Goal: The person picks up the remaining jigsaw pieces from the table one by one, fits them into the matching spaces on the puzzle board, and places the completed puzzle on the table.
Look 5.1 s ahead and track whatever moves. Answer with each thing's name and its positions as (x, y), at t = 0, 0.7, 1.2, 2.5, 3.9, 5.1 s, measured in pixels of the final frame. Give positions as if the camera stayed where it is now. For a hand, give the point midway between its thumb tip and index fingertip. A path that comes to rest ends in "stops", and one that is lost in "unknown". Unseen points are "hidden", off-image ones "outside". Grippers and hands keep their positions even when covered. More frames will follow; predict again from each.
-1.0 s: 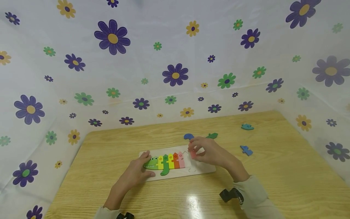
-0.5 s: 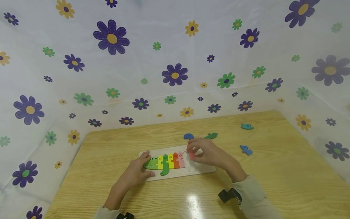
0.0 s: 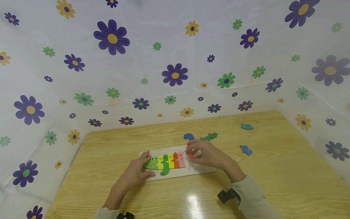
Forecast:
right hand: (189, 157) (188, 158) (186, 159) (185, 161) (187, 153) (201, 136)

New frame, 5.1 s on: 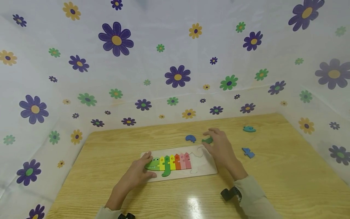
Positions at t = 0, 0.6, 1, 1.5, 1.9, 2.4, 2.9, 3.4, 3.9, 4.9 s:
dark green leg puzzle piece: (208, 140) (210, 140) (209, 140) (210, 141) (214, 142) (216, 140) (218, 140) (219, 137) (222, 132) (225, 128)
right hand: (203, 138) (208, 137) (207, 138) (207, 140) (211, 140) (214, 138) (216, 140) (216, 136) (219, 133) (222, 127)

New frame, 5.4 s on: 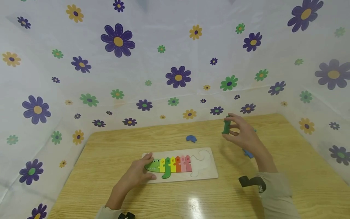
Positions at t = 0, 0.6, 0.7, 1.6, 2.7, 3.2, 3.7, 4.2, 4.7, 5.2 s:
dark green leg puzzle piece: (226, 127) (226, 128) (225, 128) (222, 131) (216, 135) (213, 137) (210, 140) (207, 143) (205, 145) (204, 147)
right hand: (223, 127) (223, 129) (222, 129) (219, 133) (213, 137) (211, 140) (208, 142) (205, 145) (204, 147) (203, 149)

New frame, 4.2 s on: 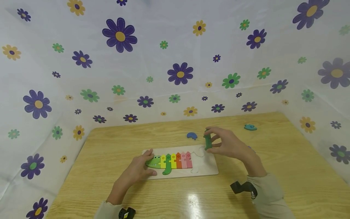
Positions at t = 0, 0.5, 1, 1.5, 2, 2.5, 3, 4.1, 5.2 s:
dark green leg puzzle piece: (208, 141) (206, 143) (206, 145) (204, 148) (202, 150) (201, 153) (199, 156) (196, 159) (195, 161)
right hand: (206, 143) (205, 145) (204, 147) (202, 149) (200, 152) (199, 155) (197, 157) (194, 161) (192, 162)

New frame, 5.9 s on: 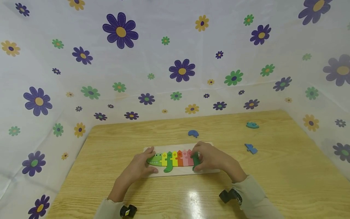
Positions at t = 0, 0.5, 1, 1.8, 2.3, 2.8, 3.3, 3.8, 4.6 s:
right hand: (193, 162) (192, 162) (194, 162) (192, 160) (198, 155) (208, 154) (217, 150) (226, 147) (236, 145)

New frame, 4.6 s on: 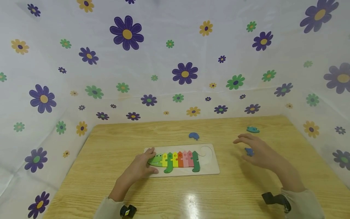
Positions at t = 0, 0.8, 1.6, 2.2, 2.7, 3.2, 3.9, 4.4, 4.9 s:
light blue pointed puzzle piece: (249, 151) (249, 151) (252, 153) (251, 154) (251, 155) (251, 153) (253, 147) (253, 143) (253, 140)
right hand: (237, 148) (242, 150) (246, 153) (248, 157) (248, 156) (248, 154) (250, 148) (250, 145) (250, 144)

